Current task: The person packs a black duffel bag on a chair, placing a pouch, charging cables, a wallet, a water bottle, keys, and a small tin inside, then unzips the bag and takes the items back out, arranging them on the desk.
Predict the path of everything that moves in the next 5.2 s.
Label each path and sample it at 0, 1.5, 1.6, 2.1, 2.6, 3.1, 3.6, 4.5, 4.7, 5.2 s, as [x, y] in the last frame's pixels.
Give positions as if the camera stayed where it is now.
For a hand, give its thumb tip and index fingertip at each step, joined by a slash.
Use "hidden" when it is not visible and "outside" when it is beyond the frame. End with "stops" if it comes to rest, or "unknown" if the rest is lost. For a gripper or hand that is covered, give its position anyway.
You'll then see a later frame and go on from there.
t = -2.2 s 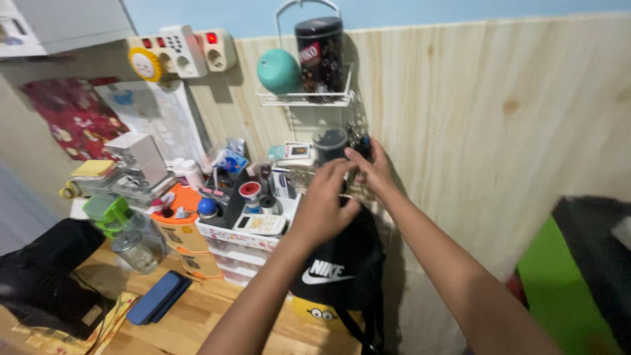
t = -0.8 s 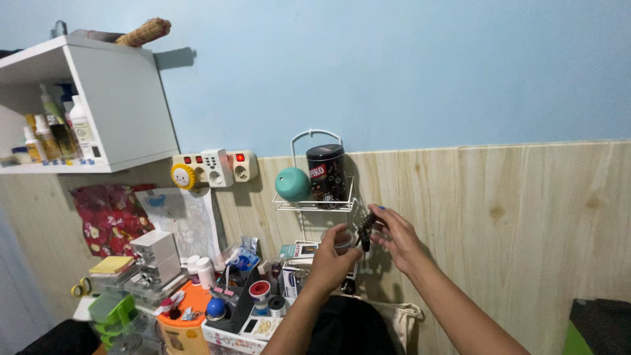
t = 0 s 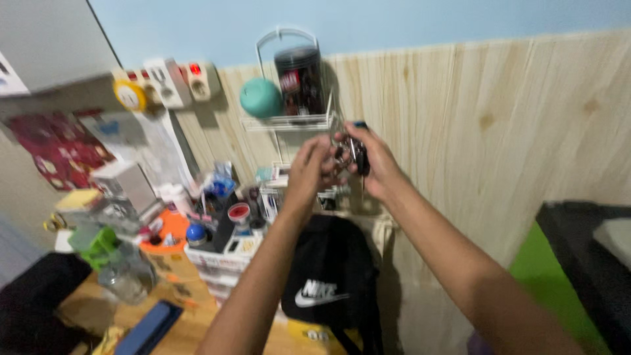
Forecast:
bunch of keys with blue tag: [352, 155] [294, 278] [280, 300] outside outside outside outside outside outside outside
left hand: [323, 143]/[330, 138] [282, 260]/[299, 263] [270, 284]/[282, 282] outside outside outside outside outside outside outside
right hand: [352, 126]/[345, 127] [289, 284]/[286, 270] [282, 294]/[279, 280] outside outside outside outside outside outside outside

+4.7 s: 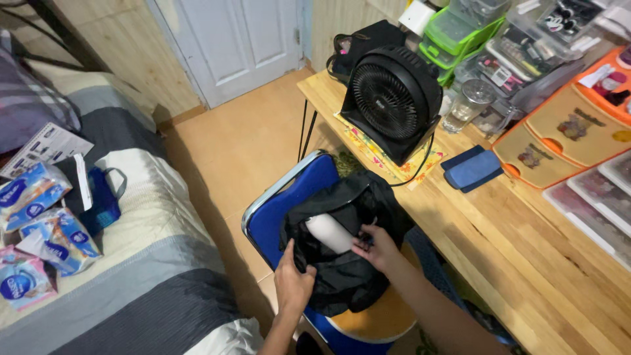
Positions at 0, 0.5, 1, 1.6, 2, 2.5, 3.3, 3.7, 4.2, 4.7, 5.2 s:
bunch of keys with blue tag: [366, 238] [325, 263] hidden hidden hidden hidden hidden hidden hidden hidden hidden
light blue glasses case: [472, 169] [472, 169] [472, 169] [472, 169] [472, 169] [472, 169] [462, 170] [436, 168] [312, 219] [293, 264] [283, 232]
navy notebook with elastic band: [470, 164] [470, 164] [470, 164] [470, 164] [470, 164] [470, 164] [469, 192] [462, 180] [406, 209] [349, 247] [340, 213]
left hand: [309, 265]/[289, 237] [311, 267]/[293, 241] [301, 268]/[290, 244] [398, 190]/[399, 175] [470, 194]/[471, 158] [460, 197]/[453, 160] [455, 201]/[435, 183] [441, 188]/[416, 180] [291, 214]/[312, 221] [286, 255]/[290, 247] [276, 221]/[280, 214]
right hand: [364, 225]/[362, 230] [321, 250]/[321, 258] [334, 252]/[330, 253] [433, 216]/[423, 213] [469, 206]/[471, 194] [461, 204]/[465, 195] [454, 196]/[448, 195] [454, 187]/[447, 182] [416, 194]/[389, 198] [358, 236]/[344, 223] [355, 204]/[346, 190]

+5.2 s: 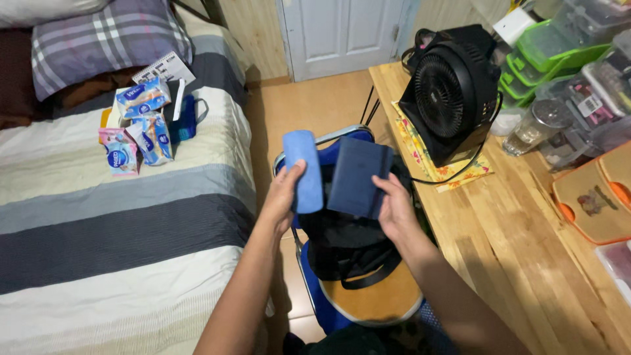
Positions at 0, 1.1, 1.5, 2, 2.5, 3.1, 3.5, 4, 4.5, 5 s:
light blue glasses case: [303, 172] [322, 215] [362, 194] [352, 225] [356, 239] [331, 211] [337, 223] [346, 240] hidden hidden
navy notebook with elastic band: [359, 178] [342, 224] [363, 176] [352, 212] [361, 231] [346, 213] [349, 221] hidden hidden hidden
black duffel bag: [353, 225] [360, 214] [353, 218] [349, 218] [348, 226] [350, 229] [349, 221] [348, 216] [352, 219] [355, 217]
left hand: [301, 164]/[309, 163] [328, 204]/[333, 208] [362, 211]/[360, 190] [345, 230]/[344, 215] [346, 242]/[358, 228] [327, 217]/[335, 207] [334, 231]/[342, 216] [342, 237]/[349, 230] [349, 207]/[356, 204] [359, 187]/[366, 177]
right hand: [376, 178]/[375, 166] [394, 232]/[408, 223] [384, 232]/[380, 245] [373, 246]/[371, 266] [375, 270]/[375, 291] [380, 273]/[376, 296] [376, 265]/[373, 288] [378, 257]/[374, 281] [387, 259]/[379, 280] [383, 274]/[379, 294]

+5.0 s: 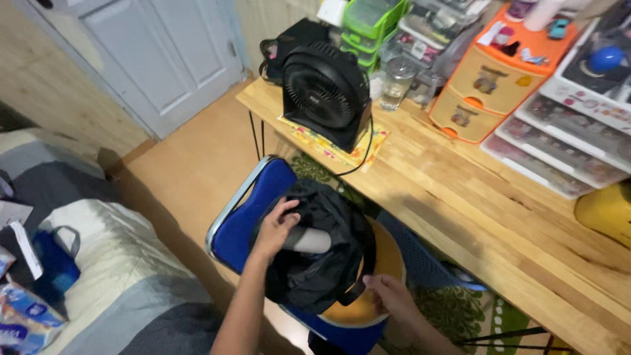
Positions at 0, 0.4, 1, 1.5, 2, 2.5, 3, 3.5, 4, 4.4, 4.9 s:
left hand: [298, 217]/[298, 203] [334, 206]/[332, 195] outside outside unknown
right hand: [368, 275]/[375, 293] [425, 287]/[417, 285] outside outside unknown

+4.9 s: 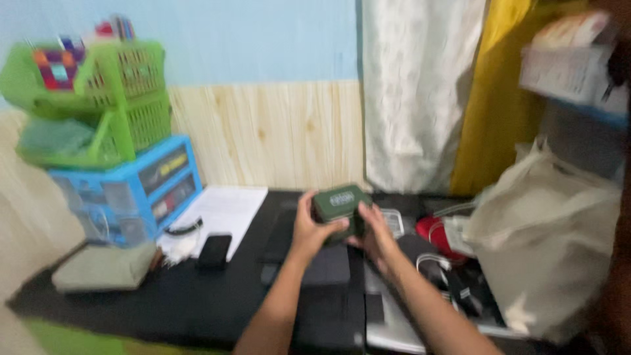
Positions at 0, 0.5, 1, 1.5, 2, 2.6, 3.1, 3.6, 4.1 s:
green Eiger tin: [341, 209] [349, 215] [345, 215] [347, 214] [348, 212] [354, 214] [346, 214] [321, 219] [241, 353]
long black wallet: [279, 235] [279, 235] [279, 235] [279, 235] [279, 235] [290, 227] [265, 210] [280, 239] [280, 239]
left hand: [347, 223]/[319, 191] [351, 231]/[327, 196] [350, 231]/[322, 193] [350, 231]/[323, 194] [352, 228]/[322, 187] [303, 246]/[276, 221] [283, 231]/[246, 216] [305, 258]/[269, 210] outside/[187, 347]
right hand: [363, 206]/[358, 200] [364, 210]/[361, 207] [368, 206]/[359, 208] [367, 207]/[361, 206] [367, 209]/[365, 204] [371, 211]/[375, 204] [364, 213]/[356, 204] [340, 218]/[334, 202] [264, 333]/[225, 329]

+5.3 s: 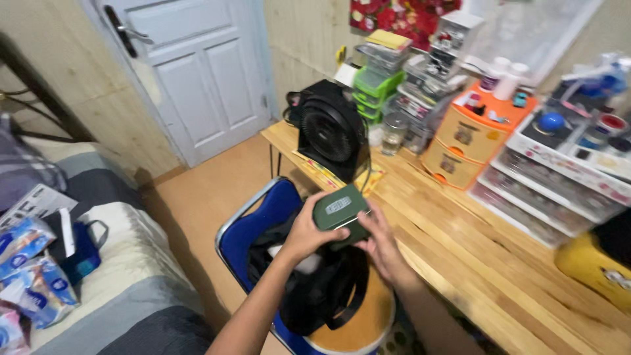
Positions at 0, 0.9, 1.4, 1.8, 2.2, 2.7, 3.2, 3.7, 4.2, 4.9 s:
black duffel bag: [311, 278] [307, 268] [300, 261] [295, 256] [299, 265] [305, 267] [303, 243] stops
green Eiger tin: [341, 214] [277, 281] [312, 256] [322, 264] [328, 270] [328, 270] hidden hidden hidden hidden
left hand: [346, 233]/[328, 193] [291, 306]/[257, 288] [327, 286]/[301, 257] [334, 282]/[314, 266] [319, 288]/[314, 288] [262, 286]/[257, 275] [265, 229]/[265, 218] [265, 191]/[265, 178] [276, 147]/[282, 136] [301, 117]/[310, 104]
right hand: [364, 216]/[361, 200] [335, 264]/[329, 252] [339, 253]/[330, 244] [342, 270]/[333, 259] [347, 280]/[337, 270] [349, 275]/[342, 259] [319, 258]/[325, 241] [314, 213]/[325, 197] [297, 190]/[313, 181] [344, 215]/[362, 212]

